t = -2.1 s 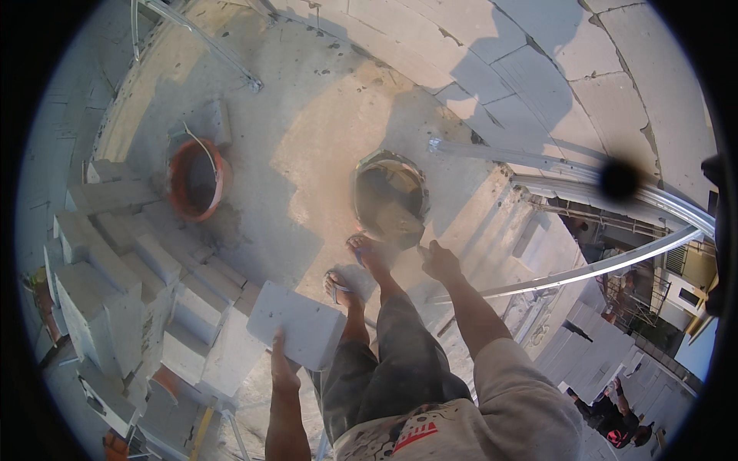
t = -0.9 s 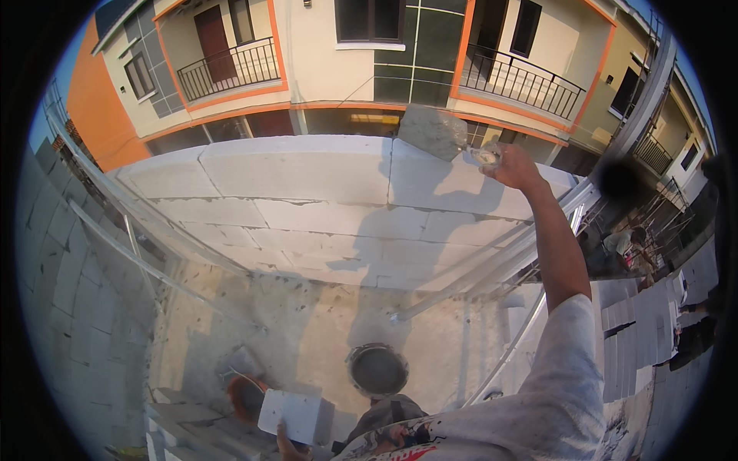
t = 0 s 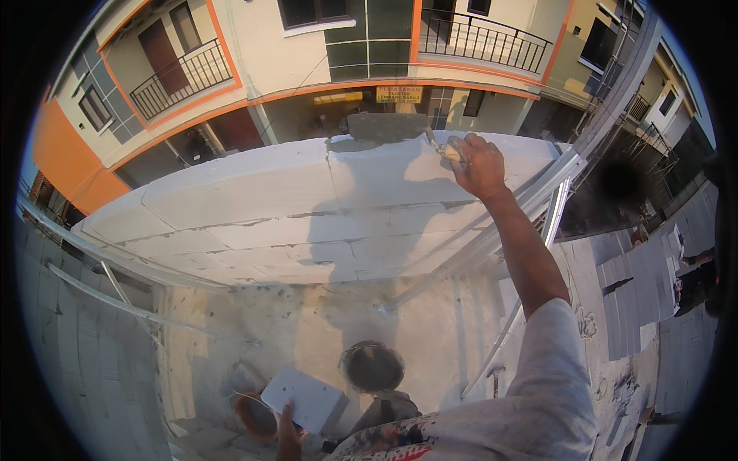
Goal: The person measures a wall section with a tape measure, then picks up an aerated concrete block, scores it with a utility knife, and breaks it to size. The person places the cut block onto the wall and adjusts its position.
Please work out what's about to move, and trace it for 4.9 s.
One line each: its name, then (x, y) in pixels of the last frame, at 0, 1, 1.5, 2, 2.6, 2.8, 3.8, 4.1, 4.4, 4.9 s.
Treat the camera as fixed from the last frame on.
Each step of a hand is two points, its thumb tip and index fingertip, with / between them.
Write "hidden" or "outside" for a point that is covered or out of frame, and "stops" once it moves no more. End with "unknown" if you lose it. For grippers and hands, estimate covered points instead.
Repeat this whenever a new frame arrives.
white aerated concrete block: (304, 401) (308, 394) (318, 387) (297, 379) (253, 341) (246, 339) (328, 333) (362, 315) (464, 247) (492, 110)
mortar trowel with wooden handle: (399, 130) (446, 145) (442, 199) (484, 166) (337, 241) (359, 334) hidden hidden (294, 326) hidden
left hand: (285, 404)/(291, 404) (288, 380)/(290, 384) (292, 372)/(297, 377) (279, 379)/(289, 382) (236, 336)/(248, 340) (230, 332)/(242, 337) (312, 347)/(302, 314) (345, 323)/(342, 284) (307, 210)/(319, 176) (279, 115)/(284, 109)
right hand: (456, 164)/(455, 143) (462, 190)/(462, 169) (437, 237)/(442, 230) (456, 189)/(452, 193) (369, 260)/(369, 272) (368, 343)/(370, 350) (375, 363)/(382, 351) (386, 320)/(403, 306) (506, 250)/(500, 244) (518, 91)/(523, 103)

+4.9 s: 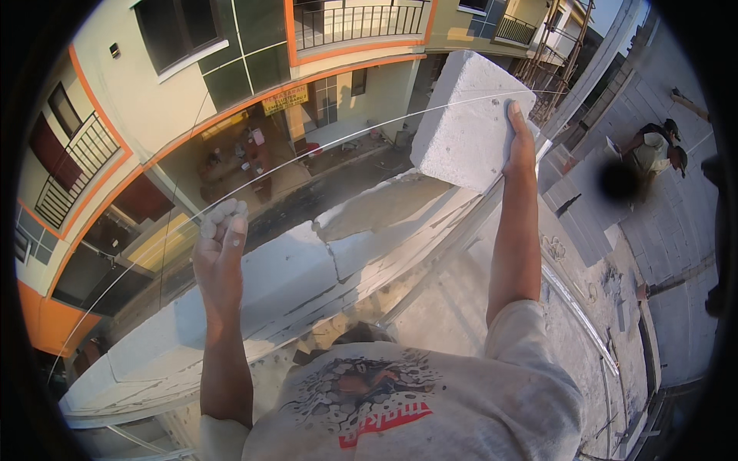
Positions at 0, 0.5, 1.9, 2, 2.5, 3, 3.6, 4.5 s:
white aerated concrete block: (473, 122) (413, 134) (366, 157) (367, 157) (367, 159) (367, 159) (370, 155) (371, 150)
left hand: (237, 220)/(233, 203) (338, 222)/(292, 182) (341, 245)/(299, 198) (340, 244)/(299, 196) (342, 246)/(300, 199) (341, 248)/(301, 202) (344, 250)/(301, 200) (349, 268)/(304, 205)
right hand: (510, 104)/(498, 105) (461, 132)/(456, 105) (405, 169)/(399, 124) (402, 166)/(398, 125) (410, 171)/(398, 127) (407, 173)/(398, 131) (411, 172)/(399, 129) (416, 169)/(412, 121)

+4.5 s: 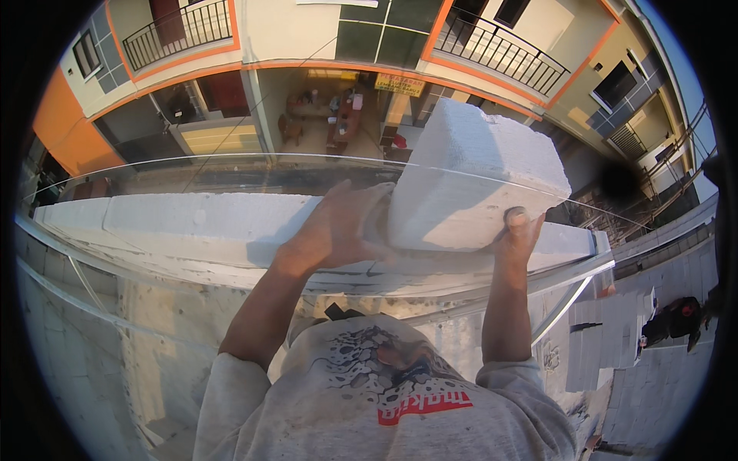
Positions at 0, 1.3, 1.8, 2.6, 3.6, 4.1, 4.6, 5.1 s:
left hand: (395, 268)/(388, 185) (395, 258)/(381, 185) (396, 256)/(383, 184) (390, 256)/(384, 181) (367, 252)/(368, 174) (330, 256)/(342, 179) (402, 254)/(401, 174) (407, 247)/(405, 183)
right hand: (512, 219)/(524, 174) (513, 222)/(519, 176) (508, 218)/(519, 174) (505, 218)/(504, 179) (573, 252)/(570, 206) (478, 352)/(475, 346) (368, 390)/(367, 396) (387, 369)/(386, 375)

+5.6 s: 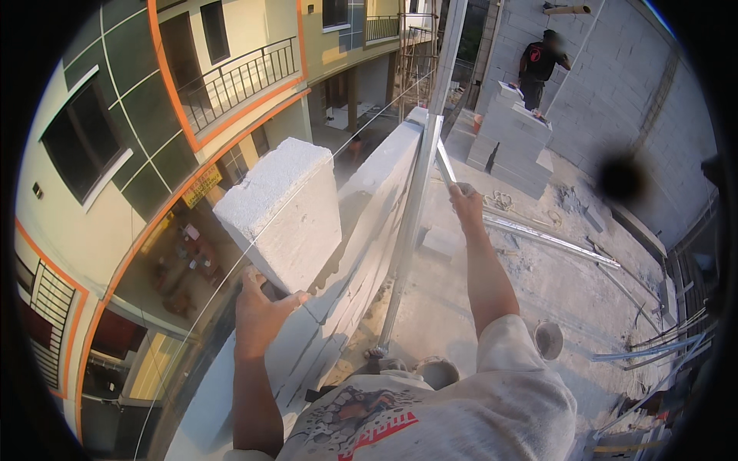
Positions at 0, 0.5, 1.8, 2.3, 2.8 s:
left hand: (302, 298)/(263, 269) (303, 319)/(262, 299) (311, 318)/(251, 276) (310, 317)/(249, 271) (309, 311)/(250, 269)
right hand: (451, 184)/(452, 190) (438, 66)/(446, 68) (449, 59)/(453, 60) (446, 66)/(453, 66) (452, 72)/(462, 74)

